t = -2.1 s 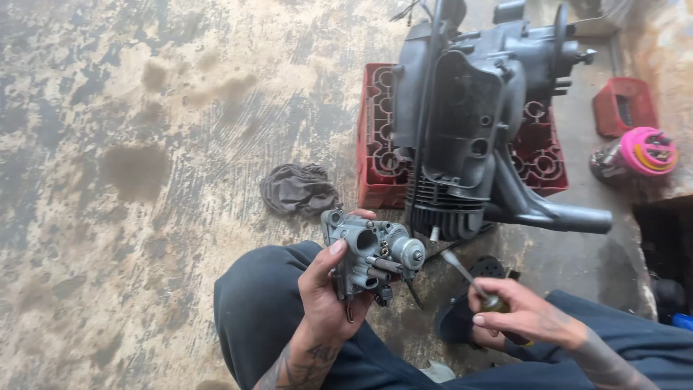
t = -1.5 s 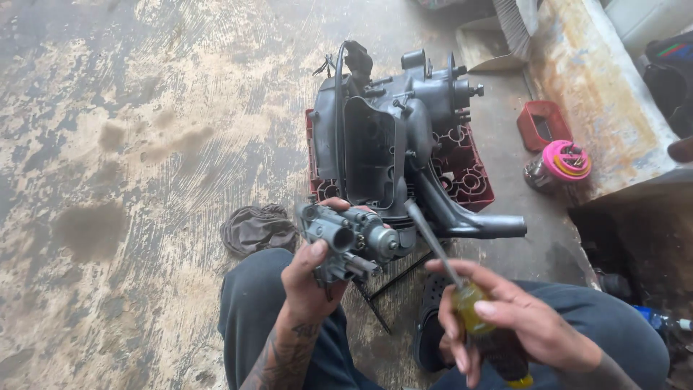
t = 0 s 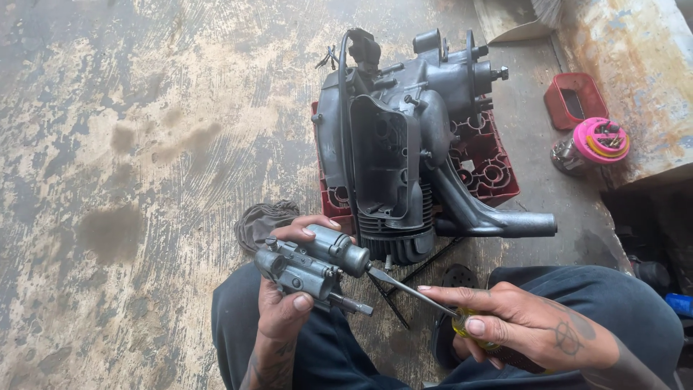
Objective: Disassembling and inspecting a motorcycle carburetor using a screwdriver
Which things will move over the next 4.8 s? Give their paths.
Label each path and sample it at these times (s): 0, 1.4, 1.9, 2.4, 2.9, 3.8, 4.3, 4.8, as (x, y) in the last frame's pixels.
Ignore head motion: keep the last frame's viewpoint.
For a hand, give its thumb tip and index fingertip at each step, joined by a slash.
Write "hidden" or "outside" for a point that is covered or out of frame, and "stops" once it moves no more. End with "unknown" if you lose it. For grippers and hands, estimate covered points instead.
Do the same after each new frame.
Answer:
grey metal carburetor: (307, 268) (314, 276) (315, 281) (348, 282) (314, 277) (325, 279) (339, 281) (317, 275)
yellow-handled flat screwdriver: (455, 317) (457, 314) (456, 317) (459, 303) (470, 320) (462, 315) stops
round metal carburetor cap: (355, 260) (359, 269) (359, 272) (384, 279) (362, 270) (367, 272) (378, 274) (364, 272)
left hand: (311, 300)/(311, 235) (315, 319)/(319, 248) (317, 325)/(319, 254) (349, 322)/(358, 257) (313, 313)/(318, 250) (330, 322)/(336, 257) (338, 322)/(349, 258) (315, 311)/(322, 249)
right hand: (467, 325)/(416, 299) (472, 328)/(423, 298) (471, 333)/(424, 297) (464, 322)/(425, 286) (484, 327)/(432, 306) (477, 326)/(425, 301) (468, 330)/(421, 310) (475, 327)/(424, 303)

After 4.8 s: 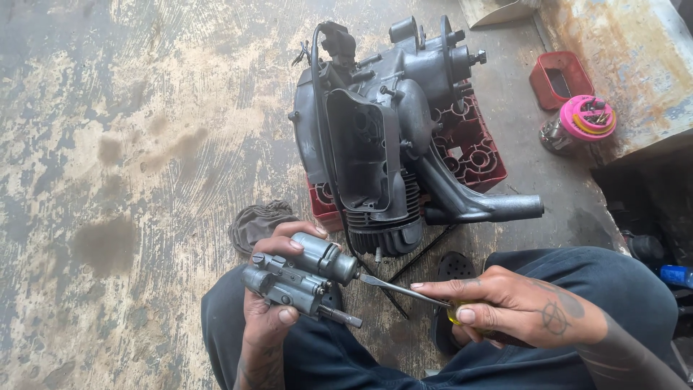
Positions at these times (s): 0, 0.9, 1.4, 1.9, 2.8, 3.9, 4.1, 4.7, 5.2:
grey metal carburetor: (298, 276) (305, 279) (307, 278) (304, 284) (308, 270) (309, 271) (300, 271) (303, 276) (311, 281)
yellow-handled flat screwdriver: (450, 308) (451, 304) (451, 305) (444, 310) (447, 281) (457, 283) (454, 283) (450, 293) (451, 294)
left hand: (296, 313)/(302, 249) (308, 321)/(312, 255) (310, 322)/(314, 254) (306, 329)/(314, 263) (313, 310)/(314, 244) (313, 309)/(313, 246) (302, 306)/(300, 243) (303, 312)/(306, 249) (317, 325)/(318, 259)
right hand: (463, 315)/(412, 294) (466, 311)/(415, 294) (463, 312)/(413, 294) (459, 323)/(414, 294) (438, 299)/(448, 249) (468, 299)/(463, 274) (463, 301)/(459, 280) (463, 305)/(454, 306) (458, 305)/(460, 311)

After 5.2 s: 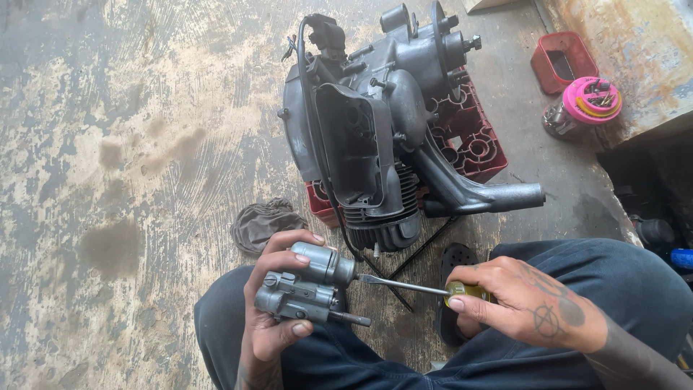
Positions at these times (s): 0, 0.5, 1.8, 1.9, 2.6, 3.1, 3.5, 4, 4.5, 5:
grey metal carburetor: (303, 286) (311, 285) (314, 283) (314, 283) (315, 281) (313, 266) (351, 274) (350, 278) (352, 280) (354, 282)
yellow-handled flat screwdriver: (449, 294) (451, 283) (449, 274) (451, 278) (454, 273) (474, 257) (439, 266) (437, 270) stops
round metal carburetor cap: (343, 272) (349, 272) (351, 268) (351, 268) (351, 267) (359, 259) (395, 269) (394, 271) stops
left hand: (309, 332)/(310, 263) (321, 333)/(318, 263) (323, 328)/(319, 260) (321, 328)/(318, 260) (324, 323)/(319, 257) (301, 279)/(318, 229) (345, 291)/(352, 241) (352, 300)/(354, 246) (354, 302)/(356, 249) (358, 307)/(358, 250)
right hand: (456, 305)/(460, 310) (442, 305)/(455, 262) (450, 291)/(454, 260) (446, 291)/(466, 265) (447, 284)/(464, 261) (454, 274)/(452, 263) (411, 286)/(414, 278) stops

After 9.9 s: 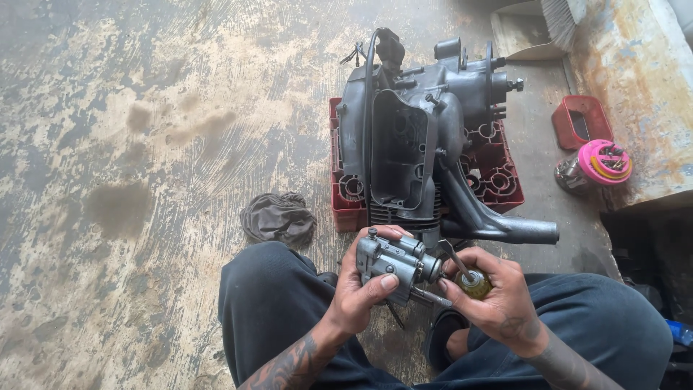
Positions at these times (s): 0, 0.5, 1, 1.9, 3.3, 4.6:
grey metal carburetor: (393, 264) (392, 264) (389, 260) (391, 262) (390, 260) (378, 254)
round metal carburetor cap: (431, 268) (430, 268) (428, 266) (430, 271) (432, 269) (446, 271)
left hand: (391, 283)/(399, 237) (391, 284)/(401, 238) (383, 271)/(397, 228) (385, 274)/(400, 231) (380, 266)/(398, 228) (361, 255)/(384, 219)
right hand: (442, 289)/(446, 276) (443, 287)/(446, 274) (441, 287)/(446, 273) (433, 296)/(434, 254) (438, 293)/(439, 253) (450, 296)/(446, 252)

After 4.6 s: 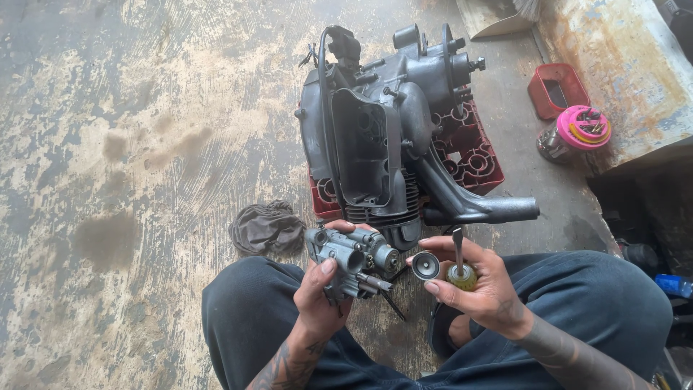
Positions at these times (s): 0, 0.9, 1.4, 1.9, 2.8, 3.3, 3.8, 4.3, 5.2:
grey metal carburetor: (350, 261) (301, 268) (257, 290) (227, 298) (233, 281) (269, 293) (272, 295) (320, 277) (298, 270)
yellow-handled flat screwdriver: (460, 271) (436, 278) (433, 265) hidden hidden (444, 289) (432, 264) (423, 221) (402, 278)
round metal carburetor cap: (426, 265) hidden hidden hidden hidden hidden (388, 272) (388, 272) hidden
left hand: (332, 265)/(352, 224) (268, 270)/(300, 230) (225, 293)/(260, 253) (198, 299)/(227, 265) (203, 281)/(235, 250) (236, 286)/(268, 255) (226, 291)/(262, 251) (271, 273)/(307, 234) (255, 264)/(293, 229)
right hand: (431, 291)/(422, 247) (429, 288)/(425, 267) (433, 275)/(426, 257) (433, 234)/(425, 233) (455, 239)/(435, 253) (453, 306)/(439, 282) (436, 288)/(434, 272) (411, 241)/(403, 231) (410, 294)/(368, 255)

